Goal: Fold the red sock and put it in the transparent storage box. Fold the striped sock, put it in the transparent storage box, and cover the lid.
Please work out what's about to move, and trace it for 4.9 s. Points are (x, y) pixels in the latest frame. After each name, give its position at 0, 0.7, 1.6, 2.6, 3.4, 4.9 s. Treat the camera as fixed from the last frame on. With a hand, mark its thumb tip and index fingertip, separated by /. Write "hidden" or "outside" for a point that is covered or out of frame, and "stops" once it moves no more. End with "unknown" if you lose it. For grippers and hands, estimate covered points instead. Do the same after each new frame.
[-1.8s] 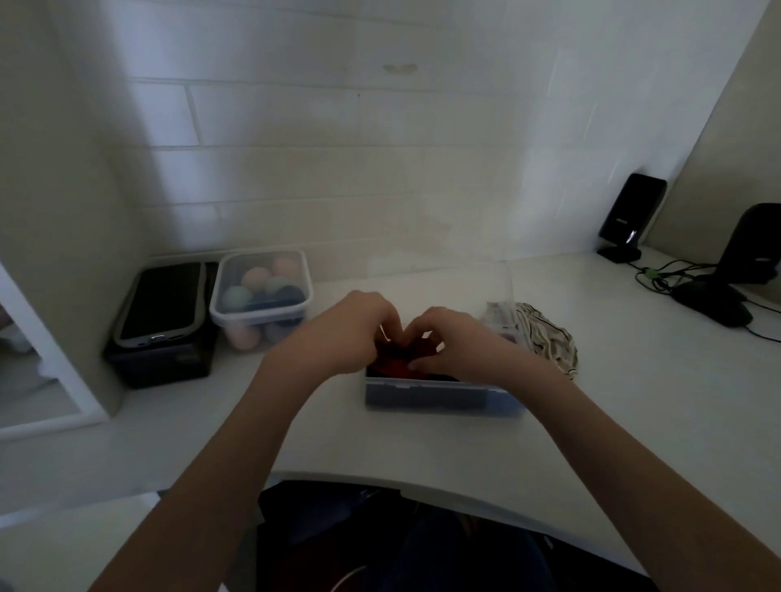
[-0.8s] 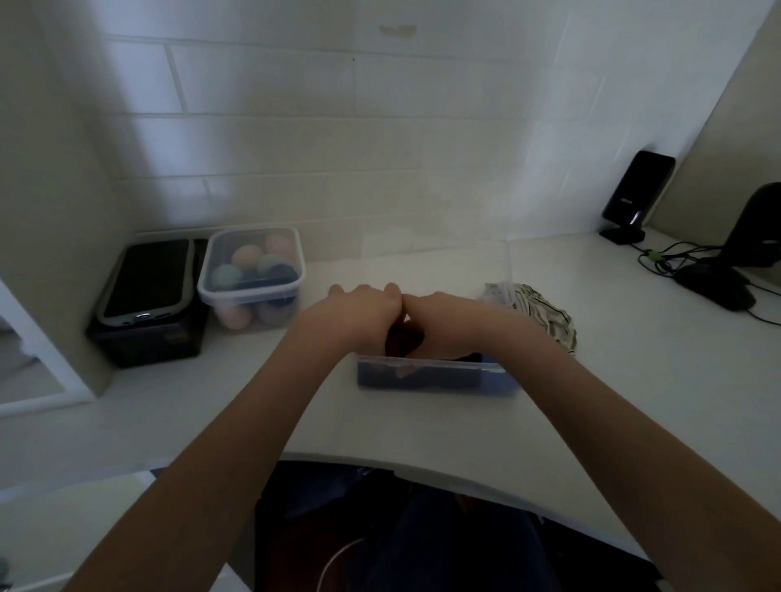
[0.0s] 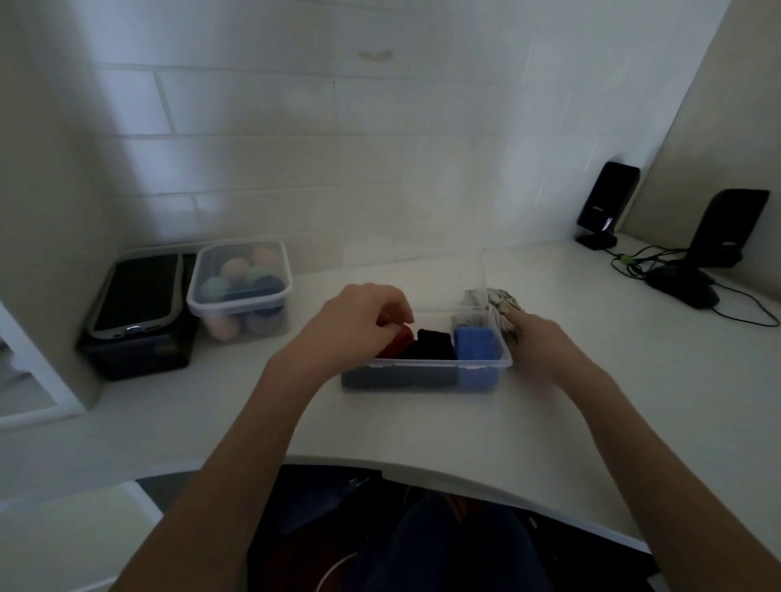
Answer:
striped cream sock: (499, 310) (520, 278) (450, 283) (455, 313) (453, 317) (456, 356)
left hand: (395, 327)/(414, 325) (501, 263)/(496, 260) (465, 240)/(435, 202) (474, 288)/(479, 309) (429, 328)/(428, 275) (433, 374)/(442, 310)
right hand: (501, 342)/(498, 326) (537, 233)/(505, 233) (470, 279)/(467, 287) (477, 283)/(469, 281) (496, 314)/(464, 320) (485, 365)/(462, 337)

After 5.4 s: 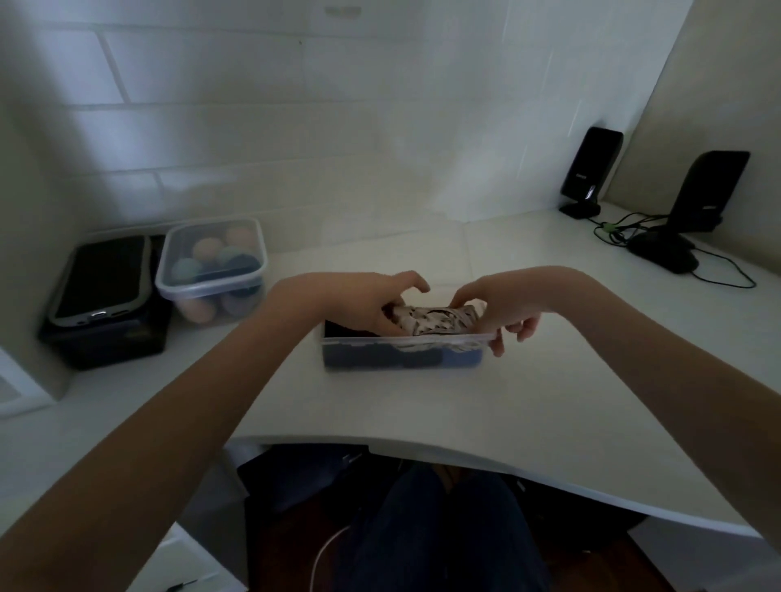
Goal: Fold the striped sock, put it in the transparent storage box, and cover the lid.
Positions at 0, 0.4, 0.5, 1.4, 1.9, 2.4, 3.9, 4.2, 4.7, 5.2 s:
striped cream sock: (433, 325) (430, 320) (429, 318) (434, 325) (420, 323) (414, 316) stops
transparent storage box with hinged lid: (405, 342) (405, 342) (405, 342) (405, 342) (405, 342) (401, 329) (395, 326) (373, 309) (334, 258) (322, 235)
left hand: (408, 337)/(428, 294) (412, 297)/(413, 295) (408, 289)/(411, 289) (411, 348)/(399, 344) (399, 294)/(395, 314) (300, 259)/(331, 261) (364, 335)/(371, 302) (380, 333)/(365, 278) (362, 277)/(325, 239) (344, 258)/(313, 222)
right hand: (468, 331)/(446, 308) (450, 300)/(448, 292) (456, 294)/(448, 295) (481, 345)/(474, 347) (445, 309)/(460, 324) (488, 246)/(452, 259) (434, 330)/(429, 296) (420, 313)/(396, 276) (365, 264)/(347, 233) (350, 248)/(338, 223)

